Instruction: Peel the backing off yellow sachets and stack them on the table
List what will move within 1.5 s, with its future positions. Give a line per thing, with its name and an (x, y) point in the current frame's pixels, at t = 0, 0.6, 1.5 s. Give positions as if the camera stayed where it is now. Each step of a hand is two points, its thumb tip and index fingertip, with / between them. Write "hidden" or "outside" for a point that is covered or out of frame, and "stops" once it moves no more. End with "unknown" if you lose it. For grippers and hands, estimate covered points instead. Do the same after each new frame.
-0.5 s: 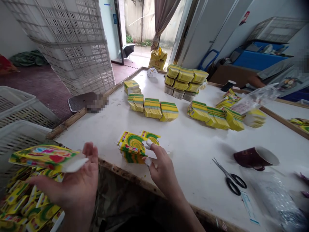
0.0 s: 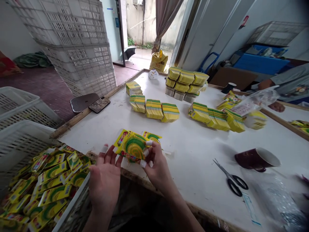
yellow printed carton packet: (132, 146) (136, 167) (152, 172)
left hand: (89, 164)/(107, 146) (132, 168)/(127, 162) (152, 181)/(146, 161)
right hand: (142, 162)/(145, 145) (149, 174)/(149, 173) (160, 168)/(151, 157)

